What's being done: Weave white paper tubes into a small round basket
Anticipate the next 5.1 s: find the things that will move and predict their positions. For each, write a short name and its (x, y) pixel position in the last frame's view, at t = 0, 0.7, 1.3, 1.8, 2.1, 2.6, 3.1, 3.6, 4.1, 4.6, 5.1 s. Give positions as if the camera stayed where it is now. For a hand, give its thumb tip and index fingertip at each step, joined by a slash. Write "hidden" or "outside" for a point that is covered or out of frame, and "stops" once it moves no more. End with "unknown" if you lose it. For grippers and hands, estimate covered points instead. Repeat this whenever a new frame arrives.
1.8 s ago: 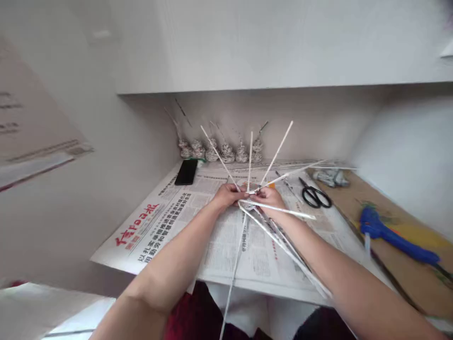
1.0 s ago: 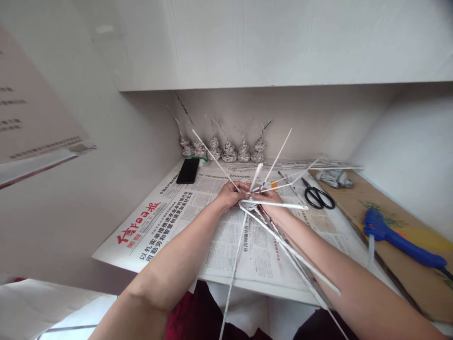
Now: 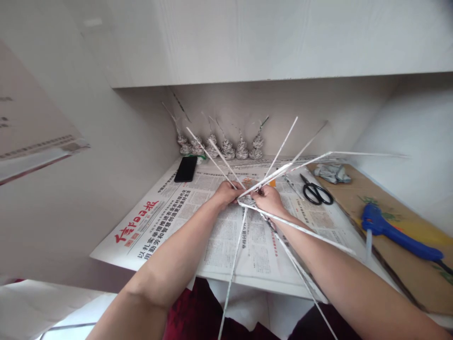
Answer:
partly woven white paper-tube basket: (248, 197) (244, 187) (242, 187) (249, 193) (251, 195) (250, 200) (249, 198) (251, 199) (252, 204) (251, 196) (250, 196)
left hand: (253, 192)/(245, 193) (245, 180)/(240, 182) (245, 183)/(242, 182) (251, 194)/(248, 189) (251, 195)/(249, 190) (252, 200)/(250, 196) (250, 195)/(247, 191) (251, 196)/(249, 191) (256, 201)/(253, 199) (252, 192)/(249, 190) (250, 191)/(250, 189)
right hand: (250, 192)/(251, 193) (253, 178)/(248, 185) (251, 193)/(247, 186) (253, 184)/(256, 184) (263, 176)/(264, 172) (291, 166)/(292, 170) (255, 188)/(263, 194) (255, 185)/(256, 179) (277, 167)/(284, 165) (263, 186)/(264, 184) (251, 189)/(253, 195)

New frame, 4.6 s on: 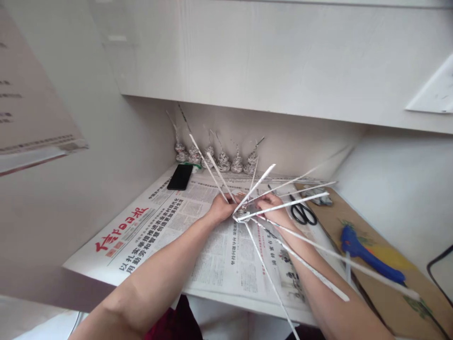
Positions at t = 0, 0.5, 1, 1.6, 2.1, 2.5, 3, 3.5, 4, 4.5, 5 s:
right hand: (256, 202)/(256, 200) (244, 204)/(245, 210) (247, 207)/(248, 208) (243, 204)/(243, 208) (241, 203)/(247, 206) (240, 205)/(244, 207) (246, 205)/(249, 205) (244, 209)/(247, 208) stops

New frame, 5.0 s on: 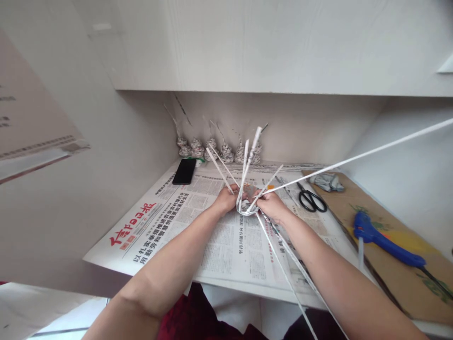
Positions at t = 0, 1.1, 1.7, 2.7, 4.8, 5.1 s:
partly woven white paper-tube basket: (246, 205) (237, 198) (246, 203) (246, 199) stops

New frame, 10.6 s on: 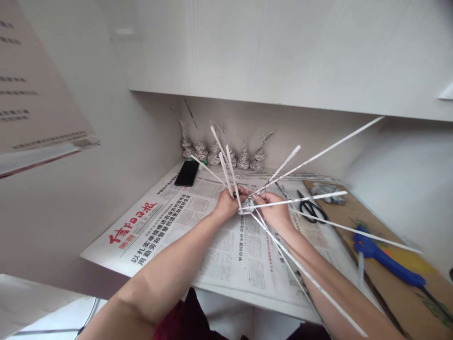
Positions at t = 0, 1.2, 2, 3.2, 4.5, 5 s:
left hand: (247, 197)/(249, 194) (243, 196)/(247, 193) (247, 199)/(247, 197) (242, 206)/(246, 200) stops

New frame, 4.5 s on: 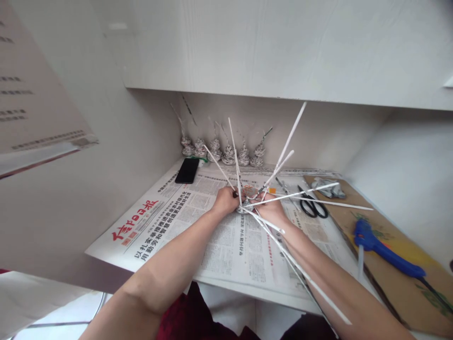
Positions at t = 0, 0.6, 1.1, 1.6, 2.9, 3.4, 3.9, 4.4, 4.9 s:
partly woven white paper-tube basket: (247, 203) (247, 205) (244, 208) (243, 214) (241, 203) (236, 197) (237, 196) (243, 203) (245, 205)
left hand: (245, 198)/(244, 196) (245, 200)/(246, 194) (242, 201)/(243, 195) (246, 216)/(252, 206) (247, 195)/(245, 194) (241, 188)/(238, 189) (240, 189)/(238, 188) (246, 197)/(244, 195) (249, 200)/(250, 195)

